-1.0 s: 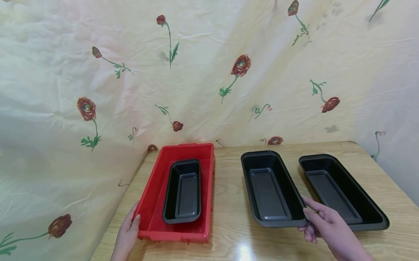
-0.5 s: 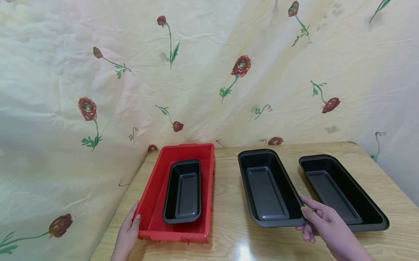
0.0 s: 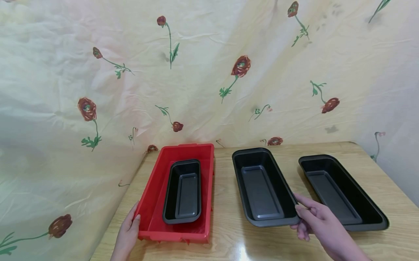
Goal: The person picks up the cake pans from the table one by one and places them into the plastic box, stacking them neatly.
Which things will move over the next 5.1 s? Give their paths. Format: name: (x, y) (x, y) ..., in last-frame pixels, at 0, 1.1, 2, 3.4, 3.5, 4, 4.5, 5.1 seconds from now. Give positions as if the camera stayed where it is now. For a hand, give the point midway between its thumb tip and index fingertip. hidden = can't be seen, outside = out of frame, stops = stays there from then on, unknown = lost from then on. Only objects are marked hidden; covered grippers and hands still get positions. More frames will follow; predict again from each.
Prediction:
black loaf cake pan: (264, 186) (256, 185) (253, 184) (243, 186) (242, 186) (239, 186) (235, 185) (229, 184)
right hand: (301, 200) (292, 197) (289, 195) (278, 194) (277, 194) (273, 194) (268, 193) (263, 191)

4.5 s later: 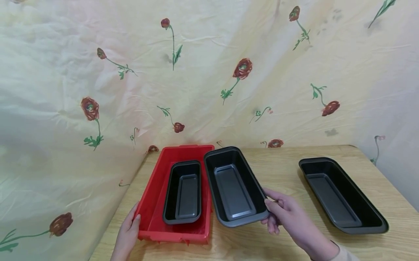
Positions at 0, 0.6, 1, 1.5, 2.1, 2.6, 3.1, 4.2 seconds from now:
black loaf cake pan: (236, 186) (230, 184) (228, 186) (221, 187) (216, 187) (213, 188) (209, 189) (201, 189)
right hand: (269, 194) (263, 192) (260, 192) (252, 192) (246, 191) (242, 192) (238, 192) (229, 192)

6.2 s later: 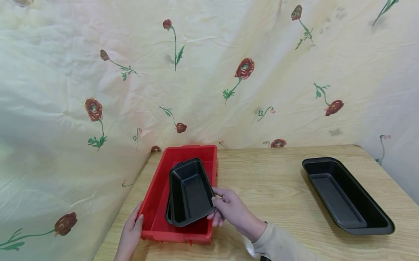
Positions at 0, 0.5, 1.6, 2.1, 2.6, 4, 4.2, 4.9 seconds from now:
right hand: (216, 193) (213, 193) (207, 193) (206, 192) (205, 192) (206, 211) (210, 211) (228, 207)

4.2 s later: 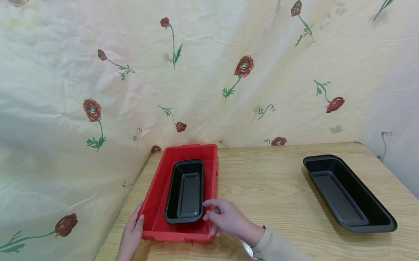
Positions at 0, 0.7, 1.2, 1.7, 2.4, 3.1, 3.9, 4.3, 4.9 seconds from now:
right hand: (211, 210) (228, 206) (249, 206) (266, 210) (285, 213) (303, 214) (330, 211) (352, 212) (371, 207)

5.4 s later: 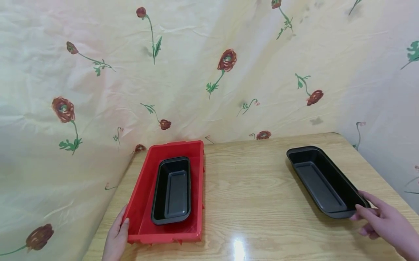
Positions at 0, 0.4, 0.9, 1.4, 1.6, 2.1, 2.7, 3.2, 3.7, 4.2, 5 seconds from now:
black loaf cake pan: (327, 181) (327, 181) (327, 181) (327, 181) (327, 181) (327, 181) (324, 180) (322, 180) (322, 179) (321, 177) (313, 177)

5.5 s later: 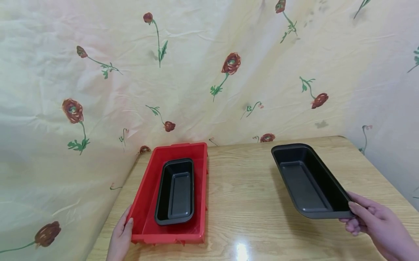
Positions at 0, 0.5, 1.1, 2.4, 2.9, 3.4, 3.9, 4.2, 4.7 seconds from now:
black loaf cake pan: (311, 181) (305, 179) (297, 180) (283, 182) (279, 183) (274, 184) (270, 184) (268, 184) (265, 184)
right hand: (353, 199) (346, 197) (337, 195) (325, 195) (320, 195) (316, 195) (311, 194) (310, 193) (304, 193)

